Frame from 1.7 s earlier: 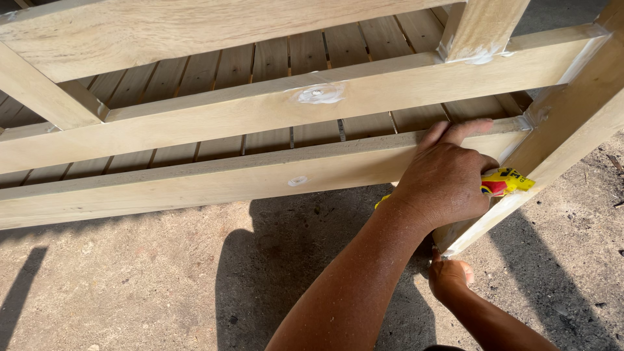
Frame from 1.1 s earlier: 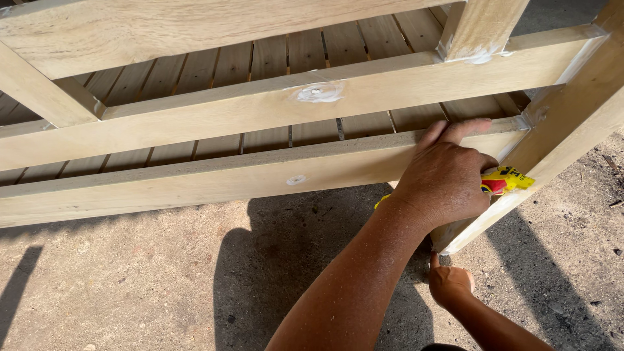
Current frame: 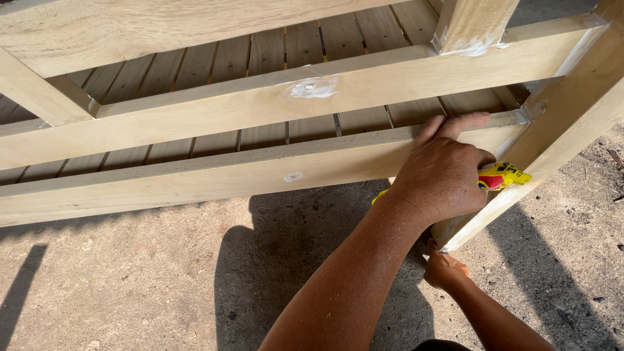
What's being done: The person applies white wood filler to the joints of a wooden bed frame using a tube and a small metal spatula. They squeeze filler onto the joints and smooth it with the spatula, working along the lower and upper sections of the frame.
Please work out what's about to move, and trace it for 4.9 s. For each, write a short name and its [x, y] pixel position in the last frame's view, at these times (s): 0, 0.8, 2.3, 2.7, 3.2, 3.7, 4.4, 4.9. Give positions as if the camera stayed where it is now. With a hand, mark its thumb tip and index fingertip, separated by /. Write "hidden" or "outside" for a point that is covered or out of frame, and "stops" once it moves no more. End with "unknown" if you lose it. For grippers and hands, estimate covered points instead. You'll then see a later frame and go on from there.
yellow wood glue pouch: [494, 178] [488, 178] [366, 150] [349, 127] [312, 91] [291, 47] [292, 25] [100, 2]
left hand: [481, 196]/[489, 168] [473, 192]/[485, 171] [387, 141]/[384, 137] [371, 113]/[360, 108] [336, 69]/[333, 73] [310, 27]/[302, 13] [309, 0]/[298, 5] outside
right hand: [431, 254]/[428, 227] [458, 251]/[447, 212] [423, 174]/[415, 143] [407, 155]/[398, 119] [396, 119]/[381, 93] [415, 49]/[384, 27] [407, 11]/outside outside

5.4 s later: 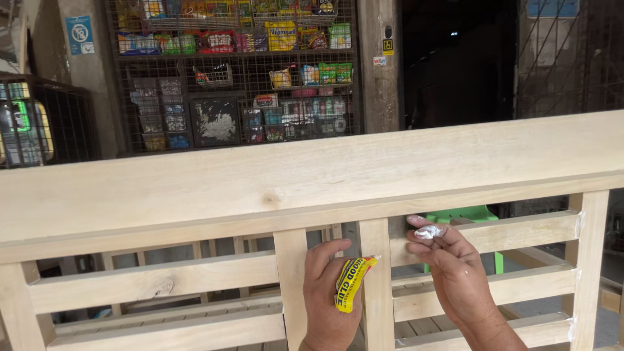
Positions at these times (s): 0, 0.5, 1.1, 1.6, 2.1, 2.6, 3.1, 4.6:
yellow wood glue pouch: [351, 282] [355, 282] [352, 278] [355, 284] [354, 284] [346, 294] [348, 288] [350, 289]
left hand: [362, 273]/[357, 266] [361, 276]/[353, 260] [357, 271]/[349, 254] [365, 280]/[350, 261] [369, 285]/[351, 261] [362, 284]/[355, 276] [362, 275]/[361, 273] [367, 277]/[365, 275]
right hand: [427, 250]/[418, 232] [429, 257]/[422, 234] [428, 272]/[405, 240] [421, 277]/[403, 235] [424, 252]/[397, 228] [425, 266]/[402, 244] [426, 277]/[399, 255] [430, 279]/[405, 259]

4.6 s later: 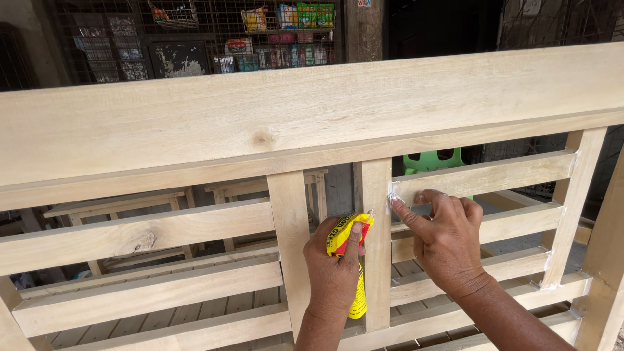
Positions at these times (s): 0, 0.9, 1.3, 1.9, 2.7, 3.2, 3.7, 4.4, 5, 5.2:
yellow wood glue pouch: [345, 237] [351, 251] [354, 252] [360, 262] [362, 263] [364, 259] [361, 259] [372, 258] [401, 258] [384, 257]
left hand: [362, 224]/[360, 223] [369, 237]/[368, 239] [371, 237]/[369, 241] [377, 250]/[377, 256] [378, 252]/[375, 252] [380, 248]/[375, 246] [377, 246]/[374, 245] [392, 246]/[394, 248] [431, 273]/[414, 233] [402, 261]/[401, 238]
right hand: [421, 225]/[397, 207] [411, 292]/[404, 244] [408, 298]/[396, 251] [409, 274]/[398, 257] [416, 281]/[405, 259] [418, 289]/[397, 261] [420, 288]/[396, 263] [382, 319]/[387, 250] [388, 298]/[395, 264] [388, 311]/[408, 241]

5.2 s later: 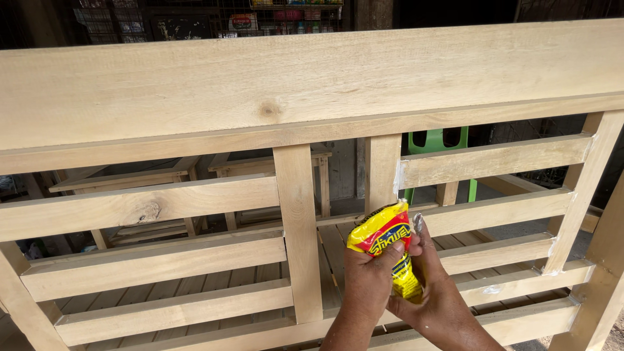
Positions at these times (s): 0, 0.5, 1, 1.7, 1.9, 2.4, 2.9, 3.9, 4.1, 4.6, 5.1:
yellow wood glue pouch: [386, 237] [368, 248] [369, 250] [356, 246] [355, 246] [353, 246] [351, 247] [335, 249] [320, 245] [323, 250] [332, 250]
left hand: [404, 241]/[404, 219] [395, 243]/[392, 245] [394, 246]/[392, 246] [383, 239]/[380, 242] [381, 241]/[379, 243] [380, 239]/[379, 241] [377, 240]/[377, 240] [360, 241]/[361, 241] [345, 236]/[345, 236] [349, 241]/[348, 242] [357, 243]/[356, 243]
right hand: [387, 289]/[411, 222] [421, 263]/[413, 240] [417, 265]/[410, 244] [415, 294]/[398, 265] [417, 300]/[395, 269] [416, 302]/[392, 274] [417, 310]/[390, 283] [411, 300]/[389, 282] [415, 301]/[395, 283] [421, 323]/[396, 300] [409, 333]/[389, 308]

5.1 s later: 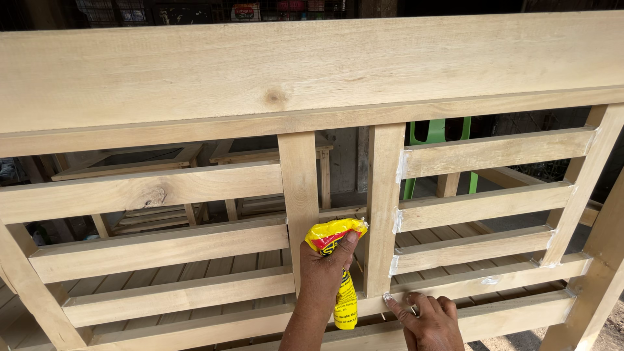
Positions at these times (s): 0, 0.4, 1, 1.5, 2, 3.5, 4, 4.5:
yellow wood glue pouch: [332, 240] [333, 240] [332, 241] [337, 243] [337, 248] [364, 250] [339, 252] [264, 238]
left hand: [357, 233]/[356, 233] [357, 232]/[358, 231] [357, 235]/[357, 235] [364, 235]/[363, 237] [365, 240]/[363, 241] [386, 240]/[385, 239] [361, 241]/[359, 237] [287, 230]/[288, 223]
right hand: [406, 323]/[387, 298] [399, 327]/[378, 303] [393, 330]/[370, 302] [408, 327]/[386, 293] [399, 327]/[375, 294] [414, 251]/[397, 236] [387, 254]/[374, 234] [341, 243]/[336, 218]

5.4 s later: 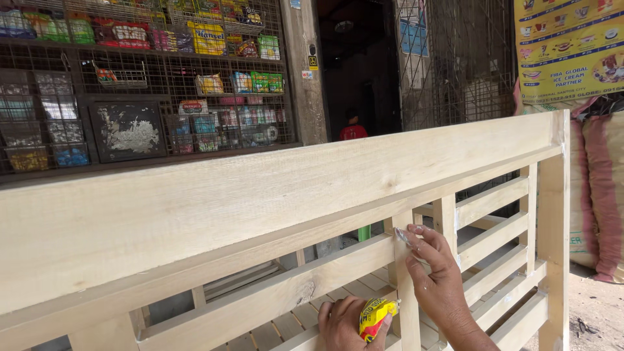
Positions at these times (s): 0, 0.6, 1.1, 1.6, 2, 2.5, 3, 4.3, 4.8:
yellow wood glue pouch: [375, 319] [369, 314] [362, 305] [359, 303] [355, 302] [356, 300] [354, 302] [359, 310] [359, 314]
left hand: [388, 319]/[377, 306] [383, 312]/[372, 301] [378, 305]/[370, 297] [375, 300]/[365, 293] [372, 300]/[361, 295] [376, 296]/[359, 292] [372, 298]/[355, 295] [376, 307]/[366, 298] [380, 306]/[372, 296]
right hand: [409, 260]/[401, 234] [417, 263]/[396, 233] [415, 256]/[393, 237] [415, 263]/[391, 244] [418, 265]/[390, 242] [410, 267]/[389, 245] [416, 279]/[395, 245] [413, 267]/[398, 239] [408, 296]/[394, 279]

